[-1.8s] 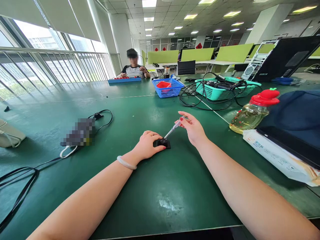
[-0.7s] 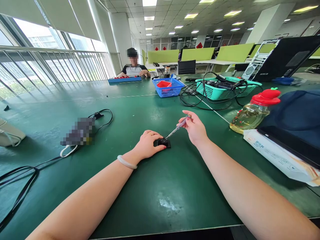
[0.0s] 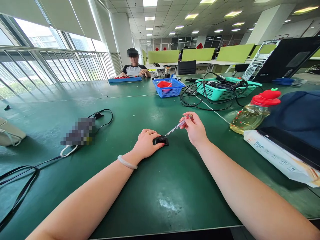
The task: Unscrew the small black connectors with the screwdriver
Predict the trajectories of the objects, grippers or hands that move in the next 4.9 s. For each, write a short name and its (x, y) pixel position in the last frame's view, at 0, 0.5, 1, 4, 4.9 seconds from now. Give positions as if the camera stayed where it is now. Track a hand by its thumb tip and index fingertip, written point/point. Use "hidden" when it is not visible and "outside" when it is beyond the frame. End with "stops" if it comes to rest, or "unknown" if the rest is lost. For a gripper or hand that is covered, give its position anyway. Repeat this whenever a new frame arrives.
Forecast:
clear-handled screwdriver: (178, 127) (177, 127) (172, 130) (169, 140) (169, 140)
right hand: (184, 114)/(184, 115) (183, 115)/(184, 119) (169, 126)/(169, 130) (161, 136)/(165, 146) (161, 137)/(165, 146)

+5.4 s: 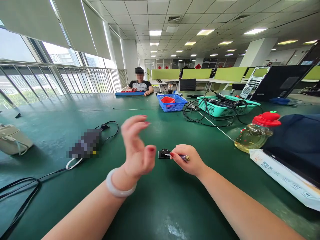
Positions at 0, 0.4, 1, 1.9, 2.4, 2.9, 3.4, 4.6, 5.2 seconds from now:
clear-handled screwdriver: (178, 157) (179, 154) (180, 155) (179, 158) (181, 153) (178, 158) (181, 151) (183, 149) (180, 153)
right hand: (170, 153)/(173, 161) (171, 150)/(173, 160) (173, 150)/(175, 160) (171, 154)/(173, 163) (177, 145)/(175, 157) (172, 153)/(172, 162) (178, 145)/(175, 154) (179, 138)/(178, 152) (173, 146)/(176, 160)

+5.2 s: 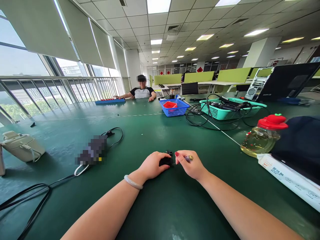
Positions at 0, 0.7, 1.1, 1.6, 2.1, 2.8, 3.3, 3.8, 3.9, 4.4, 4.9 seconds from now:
small black connector: (166, 159) (167, 159) (167, 159) (168, 159) (167, 159) (168, 159) (168, 156) (165, 154) (164, 155) (164, 162) (149, 175)
clear-handled screwdriver: (183, 159) (178, 167) (179, 163) (185, 158) (190, 149) (183, 148) (183, 148) (183, 150) (182, 151) (191, 150) (191, 150)
left hand: (169, 167)/(171, 158) (169, 167)/(172, 160) (171, 168)/(172, 161) (170, 169)/(171, 157) (166, 156)/(170, 148) (162, 154)/(162, 157) (170, 164)/(173, 158) (163, 157)/(163, 149) (165, 158)/(164, 148) (169, 163)/(168, 158) (154, 178)/(150, 173)
right hand: (175, 152)/(180, 166) (166, 166)/(174, 173) (168, 160)/(175, 169) (176, 151)/(180, 163) (191, 139)/(185, 149) (180, 145)/(178, 149) (182, 143)/(179, 148) (183, 142)/(178, 150) (182, 143)/(178, 151) (194, 136)/(188, 148) (194, 137)/(188, 149)

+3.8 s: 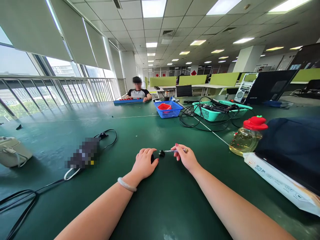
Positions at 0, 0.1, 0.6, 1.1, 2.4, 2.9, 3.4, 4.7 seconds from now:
small black connector: (159, 155) (158, 156) (157, 163) (143, 176) (78, 189) (80, 188) stops
clear-handled screwdriver: (176, 151) (175, 152) (183, 151) (183, 151) (180, 152) stops
left hand: (156, 158)/(156, 151) (158, 159)/(157, 149) (162, 164)/(161, 159) (147, 179)/(144, 174) (72, 180)/(74, 176) (83, 177)/(77, 180) (84, 178)/(76, 180) (79, 186)/(76, 173)
right hand: (175, 143)/(171, 151) (175, 144)/(171, 152) (186, 137)/(181, 149) (186, 138)/(181, 149) (181, 140)/(178, 151) stops

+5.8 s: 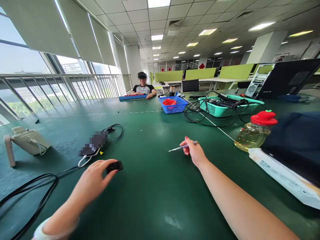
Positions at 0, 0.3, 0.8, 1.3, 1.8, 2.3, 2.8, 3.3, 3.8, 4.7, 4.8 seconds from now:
small black connector: (114, 167) (161, 159) (166, 155) (166, 156) (166, 156) (166, 156) (167, 157) stops
left hand: (117, 170)/(118, 163) (162, 162)/(164, 157) (168, 159)/(168, 148) (168, 159)/(168, 153) (168, 159)/(168, 153) (168, 159)/(168, 154) (169, 161)/(169, 155) stops
right hand: (185, 136)/(181, 146) (187, 134)/(188, 146) (187, 136)/(187, 146) (183, 141)/(183, 152) (183, 139)/(183, 150) (184, 140)/(183, 151) (182, 140)/(188, 140) (187, 138)/(188, 135) (187, 137)/(189, 133) (188, 135)/(188, 129) (188, 135)/(188, 129)

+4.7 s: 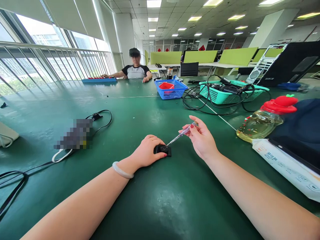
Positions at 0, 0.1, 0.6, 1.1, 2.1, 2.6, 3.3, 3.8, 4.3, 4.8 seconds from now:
small black connector: (163, 150) (164, 151) (163, 150) (163, 150) (166, 158) (168, 161) (167, 157) (165, 153) (163, 150) (161, 148)
clear-handled screwdriver: (182, 134) (182, 134) (180, 135) (179, 136) (181, 139) (182, 140) (183, 139) (185, 137) (183, 140) (177, 166)
left hand: (167, 155)/(166, 148) (167, 156)/(166, 148) (166, 156)/(166, 148) (166, 156)/(165, 148) (170, 167)/(170, 155) (169, 169)/(173, 157) (170, 165)/(172, 154) (169, 160)/(170, 151) (167, 155)/(167, 148) (164, 153)/(165, 146)
right hand: (190, 124)/(189, 117) (190, 124)/(189, 117) (188, 126)/(187, 120) (184, 128)/(185, 123) (184, 129)/(184, 121) (183, 128)/(183, 121) (185, 128)/(186, 123) (188, 126)/(190, 122) (182, 134)/(186, 127) (166, 169)/(173, 171)

